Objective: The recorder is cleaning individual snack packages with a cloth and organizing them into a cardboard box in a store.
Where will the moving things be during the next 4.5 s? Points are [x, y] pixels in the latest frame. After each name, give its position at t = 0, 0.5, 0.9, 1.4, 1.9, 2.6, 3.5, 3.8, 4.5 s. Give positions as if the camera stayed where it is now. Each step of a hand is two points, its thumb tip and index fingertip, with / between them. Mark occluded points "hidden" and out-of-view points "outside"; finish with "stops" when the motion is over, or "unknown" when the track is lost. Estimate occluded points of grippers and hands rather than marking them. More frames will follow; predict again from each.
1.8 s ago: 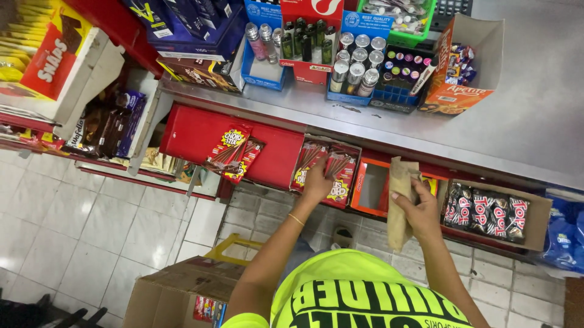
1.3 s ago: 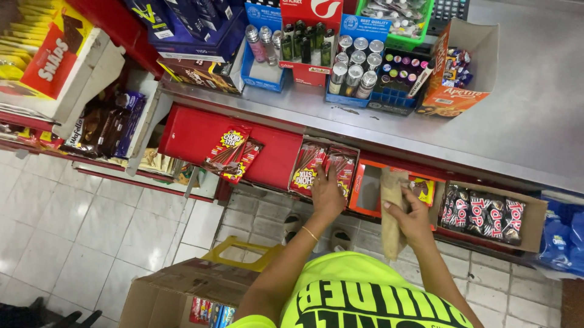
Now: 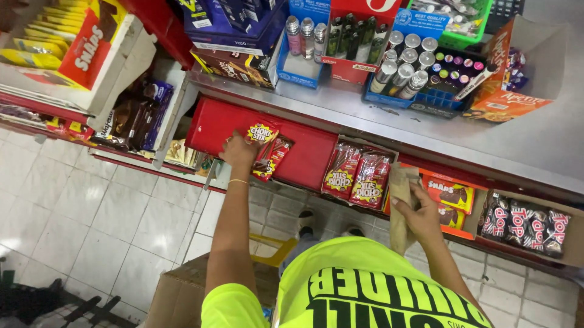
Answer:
beige cleaning cloth: [401, 206] [389, 196] [335, 192] [383, 160] [415, 193] [388, 188] [401, 208] [400, 215] [400, 213]
red Choki Stix packet: [256, 138] [280, 162] [333, 167] [342, 181] [357, 178] [347, 177] stops
left hand: [260, 144]/[240, 138] [284, 164]/[285, 151] [308, 157]/[354, 160] [332, 173]/[335, 171] [359, 181]/[353, 180] [345, 184]/[345, 176] [349, 194]/[360, 170] [363, 198]/[356, 172] [385, 210]/[379, 185]
right hand: [392, 204]/[400, 186] [382, 196]/[389, 177] [341, 215]/[334, 199] [377, 162]/[378, 141] [424, 180]/[397, 168] [377, 193]/[382, 175] [391, 205]/[399, 187] [389, 218]/[392, 197] [391, 214]/[394, 195]

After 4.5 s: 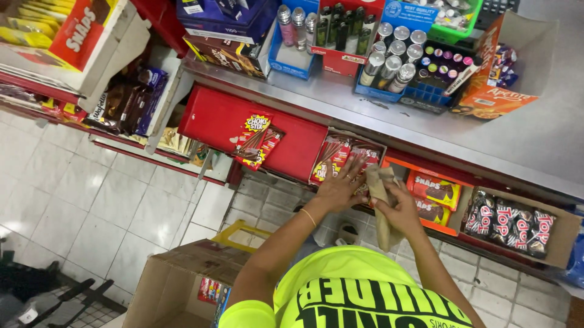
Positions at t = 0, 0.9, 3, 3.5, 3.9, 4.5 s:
beige cleaning cloth: [380, 202] [377, 203] [341, 160] [371, 179] [338, 144] [369, 140]
red Choki Stix packet: [253, 135] [248, 130] [316, 144] [301, 140] [323, 163] [356, 179]
left hand: [366, 199]/[364, 174] [254, 140]/[246, 133] [315, 153]/[344, 150] [286, 142]/[302, 132] [331, 180]/[333, 163] [358, 188]/[371, 184]
right hand: [371, 203]/[376, 184] [366, 202]/[372, 186] [334, 175]/[335, 155] [359, 180]/[364, 162] [341, 165]/[335, 143] [381, 167]/[362, 161]

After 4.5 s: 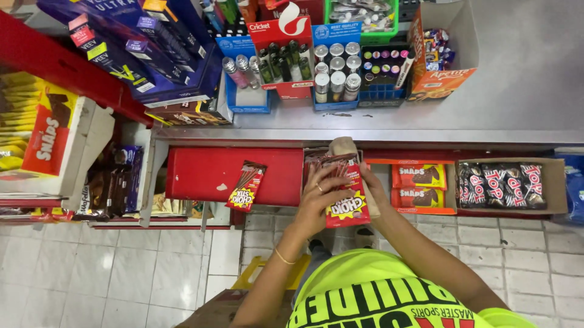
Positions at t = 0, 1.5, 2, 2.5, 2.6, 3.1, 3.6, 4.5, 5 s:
beige cleaning cloth: [344, 149] [387, 179] [401, 193] [370, 200] [367, 199] [356, 195] [336, 175] [327, 200] [329, 208]
red Choki Stix packet: [343, 191] [331, 182] [347, 177] stops
red Choki Stix packet: [246, 186] [246, 186] [246, 186] [241, 188] [245, 184] [279, 192] [312, 205] [309, 213] [283, 196]
left hand: [346, 201]/[355, 193] [333, 195]/[320, 169] [346, 191]/[334, 166] [265, 183]/[247, 170] [250, 191]/[230, 183] [279, 192]/[275, 180] [295, 194]/[317, 192] [295, 191]/[302, 177] [254, 189]/[290, 169]
right hand: [364, 170]/[345, 169] [376, 183]/[380, 161] [391, 200]/[395, 180] [363, 210]/[362, 190] [361, 210]/[359, 191] [350, 204]/[347, 185] [335, 189]/[328, 172] [321, 201]/[319, 176] [335, 225]/[325, 208]

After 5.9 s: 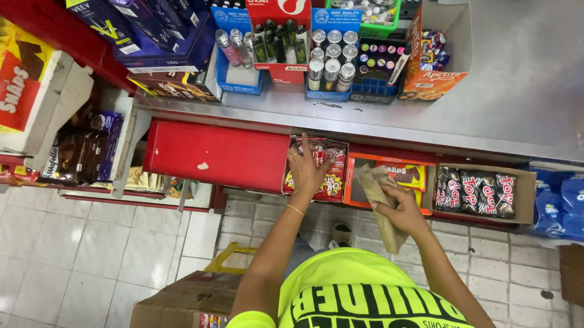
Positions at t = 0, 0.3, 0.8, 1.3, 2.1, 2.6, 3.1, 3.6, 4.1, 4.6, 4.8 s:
beige cleaning cloth: [380, 202] [378, 204] [369, 206] [374, 208] [358, 203] [304, 228] [308, 257] [300, 263] [291, 267] [297, 271] [299, 271]
red Choki Stix packet: [310, 164] [305, 165] [296, 163] stops
bunch of blue Kalpa wafer packets: hidden hidden hidden outside outside outside [224, 320] [222, 319] [227, 315] [224, 318] [224, 319]
left hand: [334, 162]/[305, 135] [331, 161]/[310, 135] [336, 184]/[313, 158] [348, 190]/[338, 161] [185, 294]/[195, 297] [218, 304]/[218, 306] [236, 300]/[228, 299] [241, 306]/[224, 303] [242, 298]/[233, 292] [236, 305]/[231, 295] [242, 306]/[235, 296]
right hand: [372, 211]/[374, 193] [371, 210]/[372, 192] [363, 212]/[362, 193] [366, 213]/[366, 194] [355, 200]/[354, 183] [299, 226]/[298, 210] [299, 259]/[301, 241] [293, 265]/[293, 248] [285, 271]/[283, 254] [293, 275]/[288, 260] [296, 276]/[290, 260]

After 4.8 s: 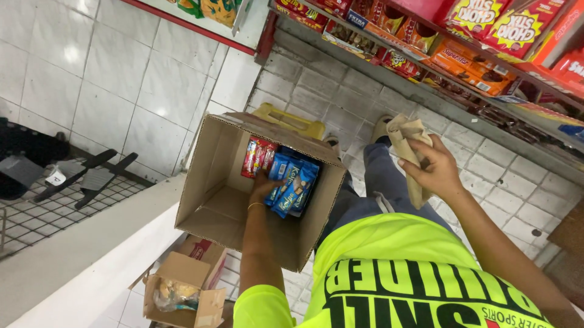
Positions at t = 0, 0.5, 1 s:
beige cleaning cloth: [410, 159] [316, 179] [280, 165]
bunch of blue Kalpa wafer packets: [292, 184] [276, 167] [272, 181]
left hand: [285, 182]/[275, 172] [280, 163]/[270, 169] [258, 176]/[268, 185]
right hand: [400, 163]/[404, 143] [311, 179]/[296, 130] [264, 165]/[269, 155]

